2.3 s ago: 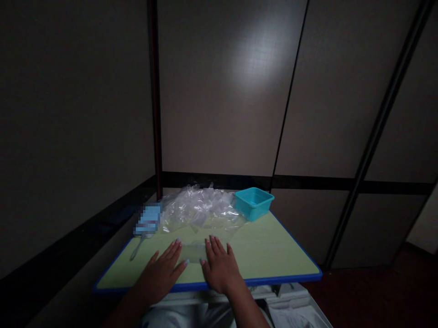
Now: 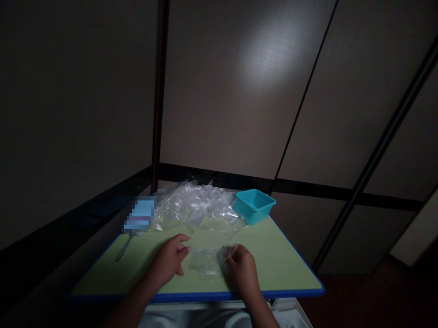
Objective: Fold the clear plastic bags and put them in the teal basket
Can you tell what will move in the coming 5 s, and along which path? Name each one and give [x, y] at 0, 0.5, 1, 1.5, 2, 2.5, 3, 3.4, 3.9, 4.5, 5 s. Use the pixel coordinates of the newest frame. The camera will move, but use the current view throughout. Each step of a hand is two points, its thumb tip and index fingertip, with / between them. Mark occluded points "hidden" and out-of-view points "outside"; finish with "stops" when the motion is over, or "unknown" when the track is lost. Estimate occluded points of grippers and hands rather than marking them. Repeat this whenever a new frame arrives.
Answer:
clear plastic bag: [207, 260] [210, 261] [210, 259] [215, 261] [214, 262] [215, 259] [214, 259] [217, 258] [206, 258] [214, 255] [220, 260]
left hand: [191, 245]/[190, 241] [200, 272]/[205, 257] [197, 263]/[204, 250] [202, 274]/[213, 262] [202, 282]/[210, 263] [204, 261]/[203, 261] [200, 260]/[200, 261] [217, 299]/[224, 258] [210, 290]/[203, 249] [222, 286]/[219, 252] [223, 295]/[218, 250]
right hand: [229, 254]/[227, 255] [224, 259]/[223, 257] [216, 256]/[223, 248] [231, 296]/[224, 283] [219, 284]/[210, 276] [222, 274]/[216, 267] [213, 293]/[212, 264] [215, 297]/[211, 260] [215, 291]/[211, 263] [218, 298]/[215, 261] [256, 254]/[250, 252]

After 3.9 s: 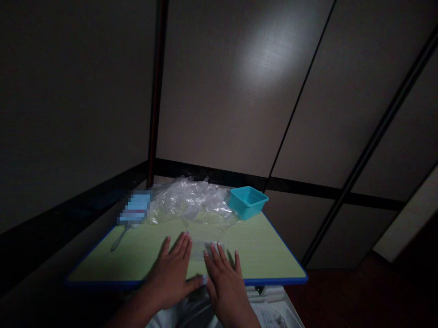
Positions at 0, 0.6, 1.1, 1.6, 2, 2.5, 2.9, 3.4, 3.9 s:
clear plastic bag: [199, 250] [207, 247] [212, 251] [211, 252] [211, 250] [211, 250] [209, 251] [203, 243] [199, 243]
left hand: [202, 278]/[197, 241] [213, 275]/[212, 244] [214, 283]/[212, 243] [208, 299]/[209, 243] [208, 298]/[208, 242] [212, 298]/[209, 242] [212, 298]/[209, 241] [214, 300]/[213, 240] [210, 286]/[216, 250]
right hand: [207, 279]/[203, 253] [209, 285]/[208, 252] [246, 245]/[241, 244] [223, 251]/[220, 247] [237, 243]/[236, 238] [233, 242]/[229, 241] [221, 245]/[216, 253] [209, 236]/[203, 245] [202, 252]/[206, 236]

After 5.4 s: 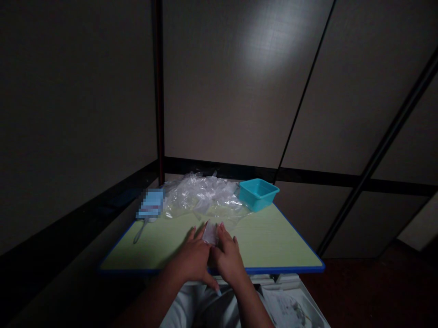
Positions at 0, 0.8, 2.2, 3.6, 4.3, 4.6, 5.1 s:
left hand: [218, 286]/[218, 245] [211, 272]/[213, 238] [201, 234]/[203, 230] [206, 246]/[214, 234] [204, 244]/[211, 229] [205, 245]/[212, 233] [203, 247]/[213, 234]
right hand: [214, 247]/[216, 224] [211, 241]/[216, 225] [214, 250]/[214, 227] [213, 250]/[212, 235] [217, 269]/[213, 249] [215, 261]/[214, 238] [211, 250]/[208, 231]

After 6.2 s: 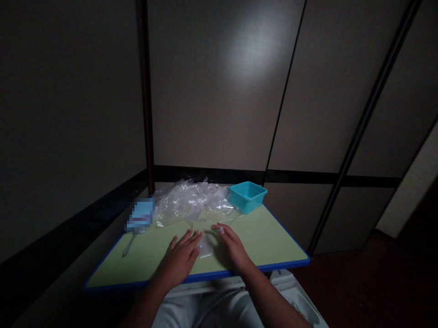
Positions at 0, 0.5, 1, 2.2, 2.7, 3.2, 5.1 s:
clear plastic bag: [205, 245] [205, 244] [205, 246] [210, 207] [209, 210] [210, 208] hidden
left hand: [199, 248]/[204, 234] [206, 266]/[213, 251] [205, 265]/[212, 254] [208, 205]/[208, 205] [205, 205]/[204, 207] [204, 201]/[205, 202] [213, 218]/[213, 222]
right hand: [221, 230]/[214, 227] [223, 232]/[219, 235] [208, 241]/[212, 238] [216, 204]/[219, 209] [217, 206]/[218, 209] [216, 206]/[216, 210] [240, 193]/[240, 192]

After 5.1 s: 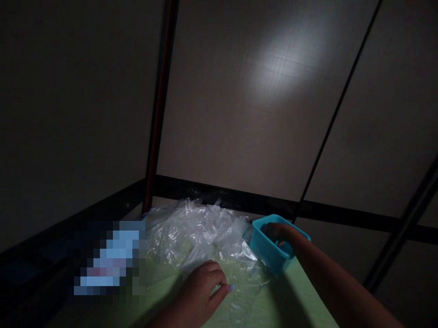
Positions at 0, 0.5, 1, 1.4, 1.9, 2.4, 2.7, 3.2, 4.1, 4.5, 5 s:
clear plastic bag: hidden hidden hidden [195, 249] [197, 252] [206, 242] [212, 256] [214, 260] [207, 274] [208, 248] [212, 272]
left hand: [227, 287]/[226, 295] [228, 286]/[227, 296] [227, 283]/[226, 293] [204, 263]/[199, 249] [199, 269]/[200, 261] [205, 238]/[204, 244] [210, 248]/[207, 252] [219, 264]/[213, 261] [211, 258]/[213, 250] [188, 235]/[192, 233] [213, 255]/[213, 250]

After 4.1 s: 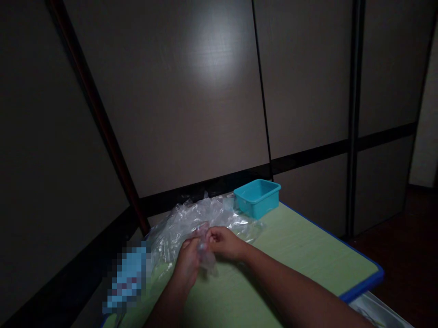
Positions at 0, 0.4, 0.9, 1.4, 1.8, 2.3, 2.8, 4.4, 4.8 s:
clear plastic bag: [206, 248] [204, 231] [210, 245] [215, 240] [216, 255] [212, 234] [211, 230] [206, 231] [215, 247]
left hand: [205, 235]/[207, 229] [183, 230]/[187, 227] [206, 232]/[206, 230] [206, 234]/[207, 232] [210, 238]/[209, 239] [195, 231]/[193, 220] [186, 227]/[188, 215] [188, 227]/[193, 213] [164, 236]/[199, 230]
right hand: [205, 247]/[208, 244] [217, 223]/[219, 225] [213, 231]/[216, 232] [222, 213]/[220, 221] [220, 217]/[215, 213] [227, 211]/[228, 212] [230, 204]/[231, 216] [224, 218]/[226, 222] [223, 229]/[221, 228]

